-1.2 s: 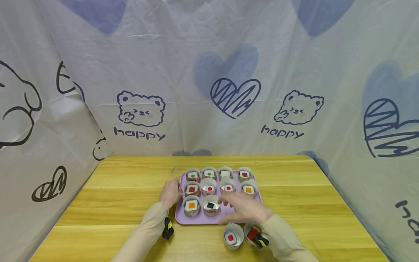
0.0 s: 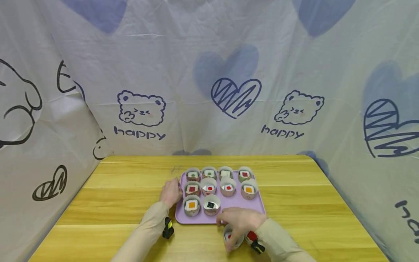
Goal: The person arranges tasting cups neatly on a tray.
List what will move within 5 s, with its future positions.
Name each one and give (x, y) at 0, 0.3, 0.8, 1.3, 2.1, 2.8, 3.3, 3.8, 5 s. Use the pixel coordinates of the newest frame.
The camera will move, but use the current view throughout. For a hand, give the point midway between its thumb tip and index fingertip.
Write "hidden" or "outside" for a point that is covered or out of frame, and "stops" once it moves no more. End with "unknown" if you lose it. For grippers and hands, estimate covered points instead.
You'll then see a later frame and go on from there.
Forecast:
tasting cup with small red-topped sushi: (233, 237) (233, 237) (233, 237) (231, 237) (231, 234) (233, 227) (235, 218) (234, 207) (232, 196)
right hand: (221, 233) (222, 236) (225, 239) (226, 239) (226, 234) (226, 225) (230, 216) (230, 204) (227, 195)

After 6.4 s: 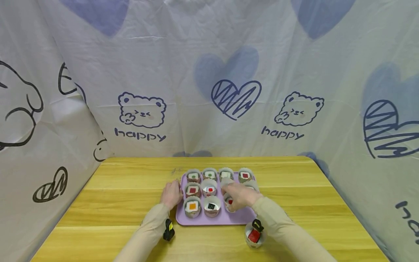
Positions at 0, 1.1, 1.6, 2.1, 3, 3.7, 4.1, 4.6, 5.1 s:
right hand: (225, 200) (225, 201) (224, 201) (224, 201) (232, 197) (247, 203) (253, 213) (252, 223) (249, 227)

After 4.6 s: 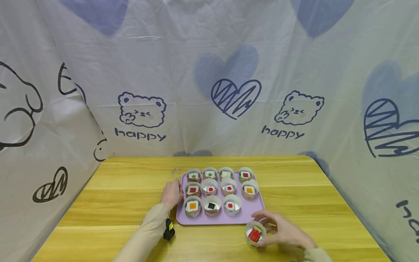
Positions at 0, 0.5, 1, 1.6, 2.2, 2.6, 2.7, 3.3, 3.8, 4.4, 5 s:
tasting cup with large red-topped sushi: (255, 234) (255, 234) (255, 233) (256, 233) (258, 230) (259, 227) (260, 225) (259, 215) (257, 209) (255, 205) (253, 205)
right hand: (252, 223) (249, 226) (247, 229) (247, 228) (249, 223) (251, 219) (251, 218) (250, 209) (249, 203) (248, 199) (247, 198)

